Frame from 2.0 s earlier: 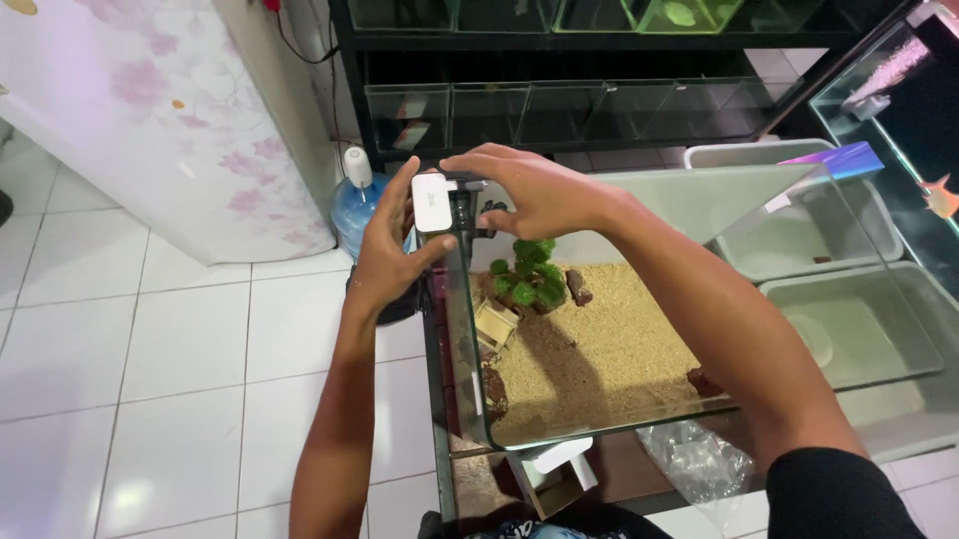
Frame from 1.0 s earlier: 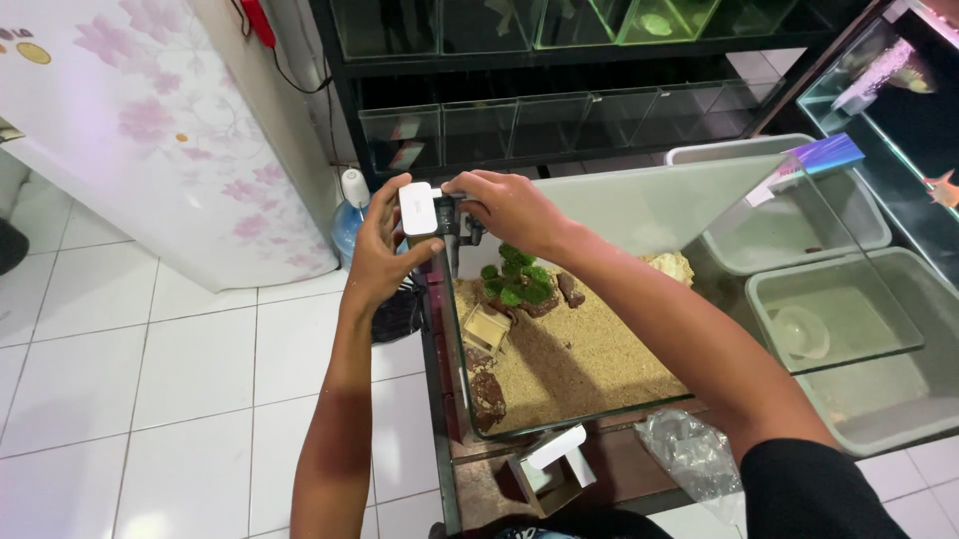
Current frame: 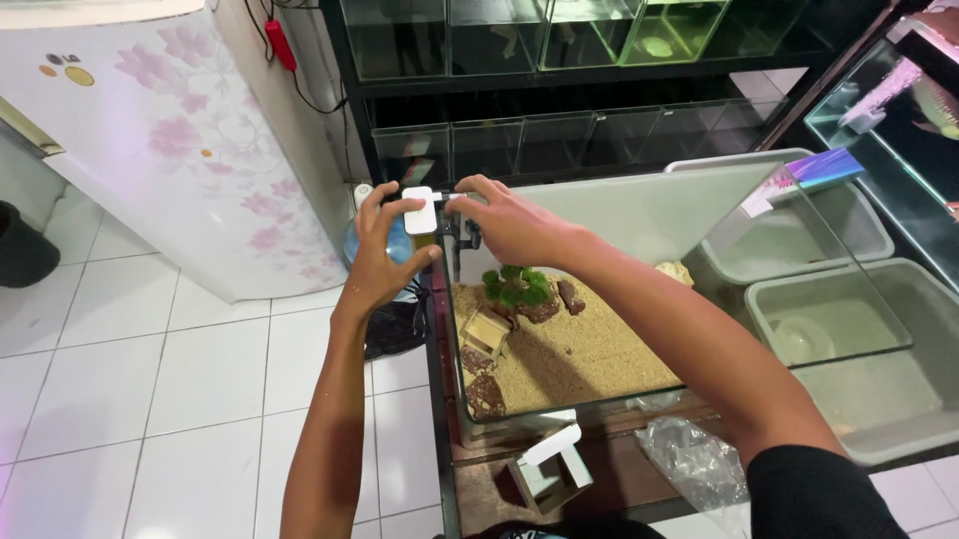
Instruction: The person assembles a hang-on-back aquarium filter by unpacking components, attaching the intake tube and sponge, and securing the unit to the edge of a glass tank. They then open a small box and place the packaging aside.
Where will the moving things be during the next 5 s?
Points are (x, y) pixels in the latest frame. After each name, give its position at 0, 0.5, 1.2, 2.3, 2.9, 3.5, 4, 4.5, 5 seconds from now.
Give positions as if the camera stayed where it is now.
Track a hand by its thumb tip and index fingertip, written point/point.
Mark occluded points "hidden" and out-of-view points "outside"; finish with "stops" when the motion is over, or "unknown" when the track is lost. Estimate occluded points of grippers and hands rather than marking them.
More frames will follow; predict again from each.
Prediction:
clear plastic bag: (694, 464) (694, 464) hidden (702, 458) (677, 471) (592, 498) (571, 494) hidden hidden
left hand: (445, 254)/(424, 206) (468, 287)/(454, 253) outside (669, 478)/(661, 441) (652, 448)/(639, 423) (525, 512)/(512, 485) (529, 499)/(505, 463) (559, 511)/(535, 456) (559, 509)/(519, 452)
right hand: (482, 232)/(451, 209) (520, 302)/(499, 228) outside (698, 515)/(686, 436) (680, 488)/(663, 439) (608, 502)/(577, 479) (611, 482)/(585, 473) (565, 483)/(533, 468) (580, 473)/(558, 465)

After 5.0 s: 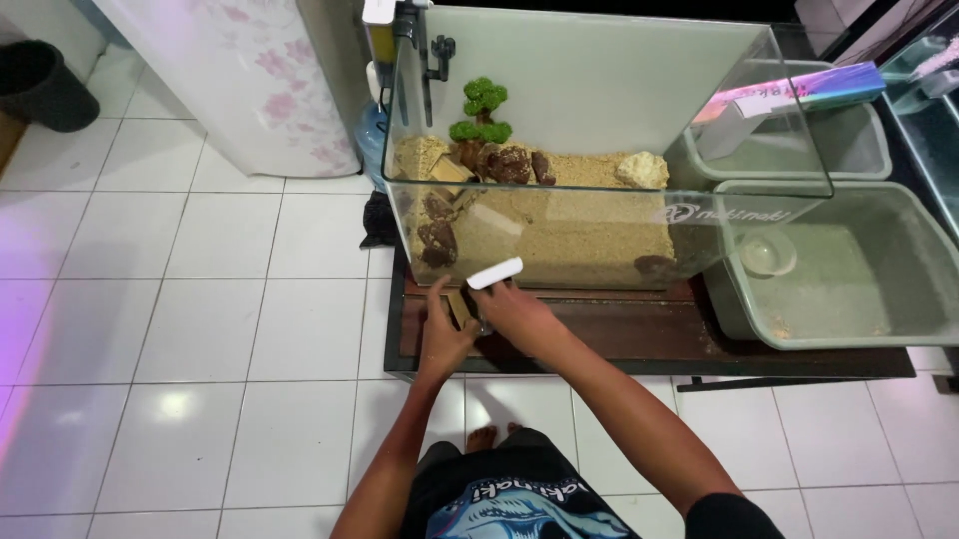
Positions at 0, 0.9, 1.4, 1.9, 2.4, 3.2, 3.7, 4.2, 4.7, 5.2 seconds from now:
teal and white filter box: (479, 304) (486, 304) (497, 298) (501, 302) (504, 302) (699, 365) (886, 462) (918, 256) (849, 120) (804, 138)
left hand: (469, 317)/(446, 269) (456, 300)/(458, 274) (494, 299)/(472, 278) (477, 313)/(473, 274) (502, 315)/(482, 268) (683, 389)/(688, 307) (842, 400)/(841, 368) (849, 246)/(856, 238) (809, 158)/(807, 153) (785, 148)/(782, 141)
right hand: (503, 307)/(485, 298) (504, 313)/(498, 303) (526, 280)/(525, 255) (512, 313)/(510, 300) (521, 327)/(509, 307) (704, 404)/(763, 350) (872, 496)/(950, 463) (913, 289)/outside (850, 147)/(875, 93) (818, 163)/(812, 123)

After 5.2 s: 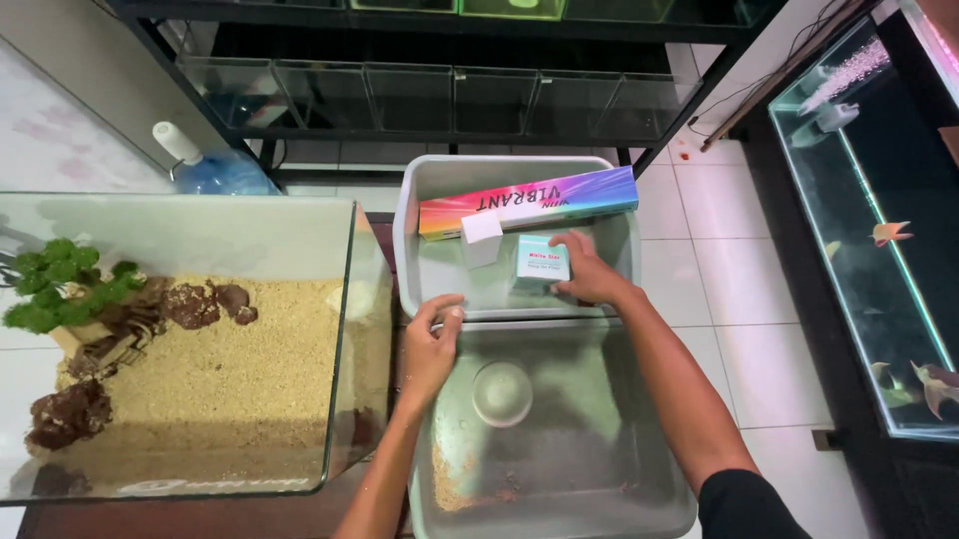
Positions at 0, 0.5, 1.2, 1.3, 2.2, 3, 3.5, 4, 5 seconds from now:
small plain white box: (481, 238) (483, 236) (492, 275) (501, 298) (442, 529) outside outside outside outside
left hand: (457, 310)/(463, 297) (453, 317)/(457, 305) (499, 318)/(448, 262) (511, 325)/(477, 267) outside outside outside outside outside
right hand: (557, 293)/(552, 246) (489, 253)/(471, 196) (503, 276)/(505, 219) (513, 292)/(511, 240) outside outside outside outside outside

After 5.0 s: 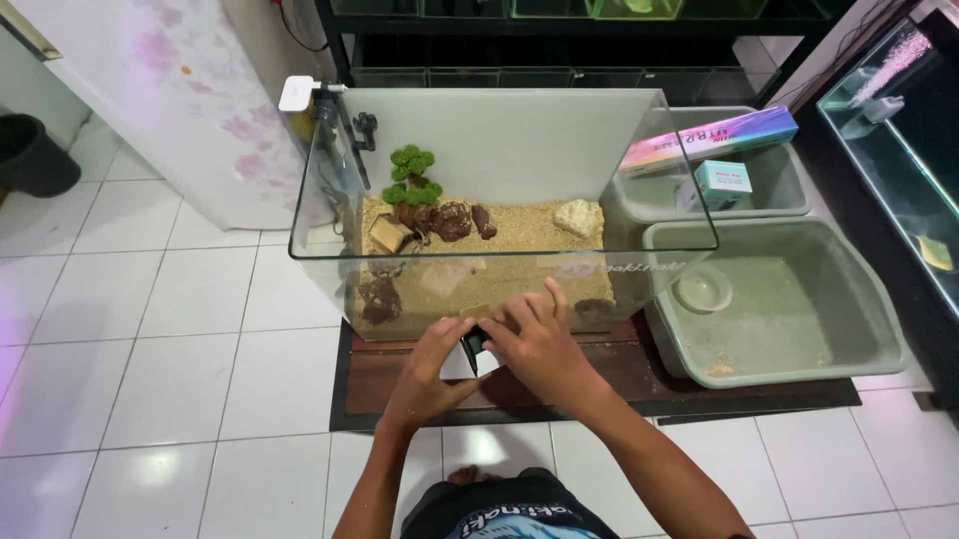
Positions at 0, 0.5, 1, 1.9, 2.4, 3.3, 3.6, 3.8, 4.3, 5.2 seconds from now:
small plain white box: (462, 361) (438, 356) (440, 375) (439, 386) (424, 359) (387, 365) (396, 361) (393, 360) (411, 371) (419, 369)
black bracket with metal rods: (475, 343) (466, 352) (482, 354) (506, 356) (519, 344) (492, 363) (488, 359) (482, 356) (499, 361) (499, 361)
left hand: (485, 375)/(473, 321) (455, 373)/(463, 317) (464, 394)/(478, 335) (455, 400)/(474, 355) (438, 382)/(460, 334) (402, 396)/(360, 334) (404, 389)/(357, 336) (411, 394)/(360, 342) (425, 393)/(400, 347) (418, 366)/(414, 353)
right hand: (488, 339)/(488, 326) (475, 379)/(467, 336) (478, 360)/(476, 343) (487, 358)/(498, 334) (531, 347)/(535, 320) (509, 382)/(507, 333) (499, 375)/(496, 341) (494, 363)/(494, 334) (422, 384)/(425, 343) (412, 390)/(427, 339)

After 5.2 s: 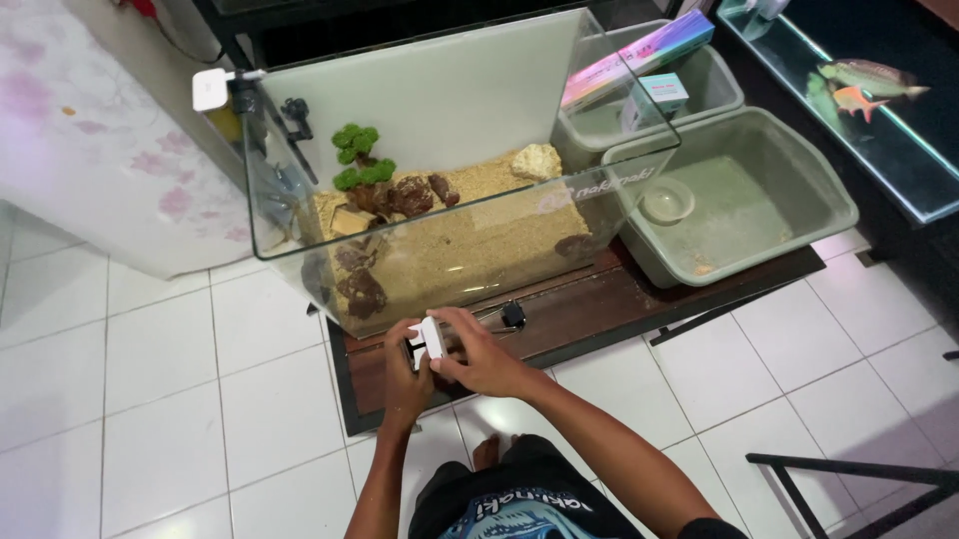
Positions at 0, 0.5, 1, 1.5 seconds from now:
left hand: (424, 344)/(416, 333) (440, 362)/(414, 320) (441, 360)/(417, 319) (439, 355)/(413, 317)
right hand: (428, 366)/(427, 314) (432, 368)/(415, 332) (434, 360)/(411, 332) (431, 355)/(415, 318)

